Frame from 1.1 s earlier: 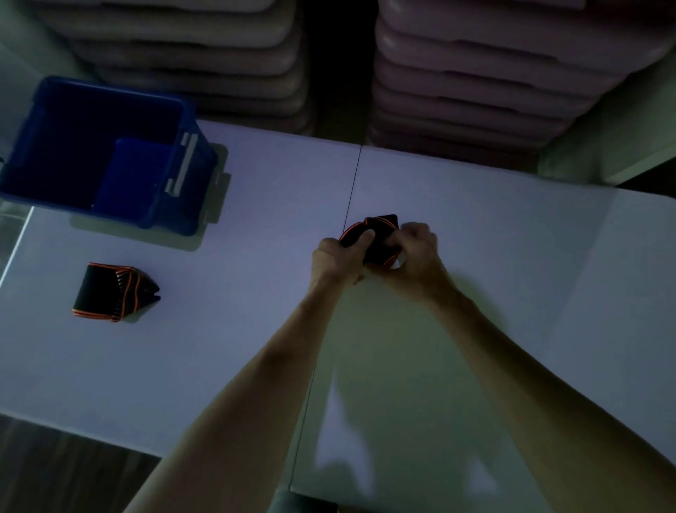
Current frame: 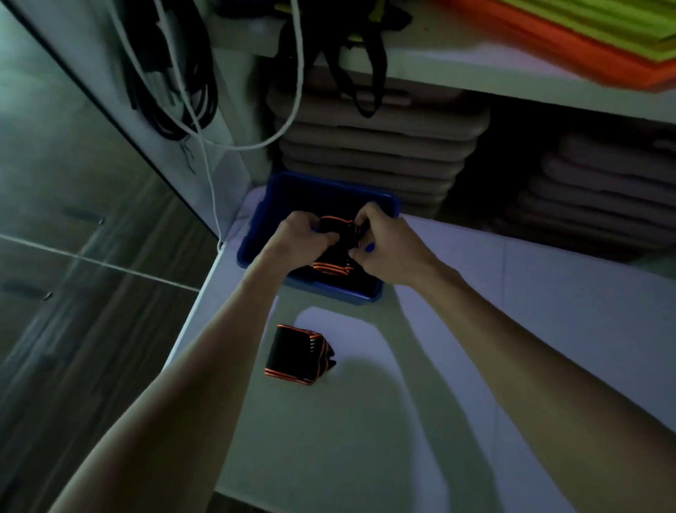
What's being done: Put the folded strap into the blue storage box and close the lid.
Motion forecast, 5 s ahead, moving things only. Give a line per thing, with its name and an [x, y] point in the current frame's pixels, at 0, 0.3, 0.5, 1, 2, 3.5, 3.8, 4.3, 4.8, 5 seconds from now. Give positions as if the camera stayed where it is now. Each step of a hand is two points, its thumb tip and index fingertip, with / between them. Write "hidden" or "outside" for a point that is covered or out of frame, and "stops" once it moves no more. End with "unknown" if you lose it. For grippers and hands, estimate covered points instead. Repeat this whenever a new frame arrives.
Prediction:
black strap with orange trim: [336, 245] [338, 268] [340, 274] [347, 273] [347, 273] hidden hidden hidden hidden hidden
black strap with orange trim: [299, 355] [299, 355] [299, 355] [299, 355] [286, 309] hidden hidden hidden hidden hidden
left hand: [338, 236]/[330, 241] [337, 258]/[332, 260] [340, 264]/[336, 264] [327, 241]/[323, 234] [285, 317]/[272, 300] unknown
right hand: [350, 253]/[357, 228] [369, 271]/[358, 265] [368, 269]/[364, 277] [375, 258]/[372, 250] [294, 324]/[306, 299] unknown

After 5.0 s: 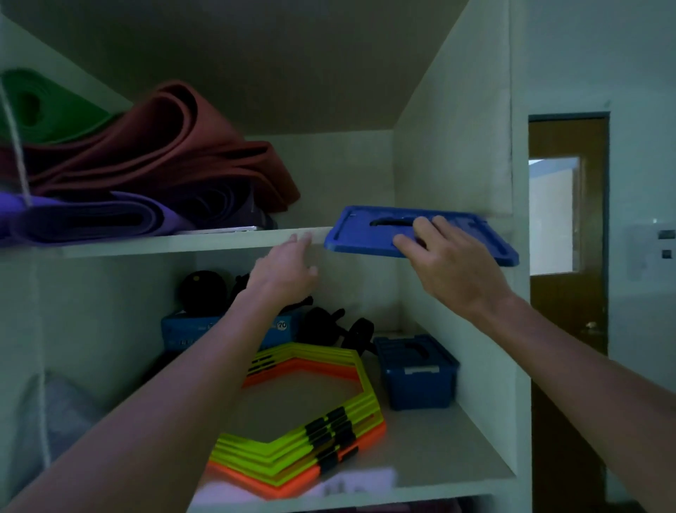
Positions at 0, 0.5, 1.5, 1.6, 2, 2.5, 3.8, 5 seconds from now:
blue lid with black handle: [420, 234] [263, 401] outside outside outside outside outside outside
left hand: [312, 266]/[307, 227] [152, 371]/[166, 395] outside outside outside outside outside outside
right hand: [427, 251]/[410, 241] [296, 424]/[272, 413] outside outside outside outside outside outside

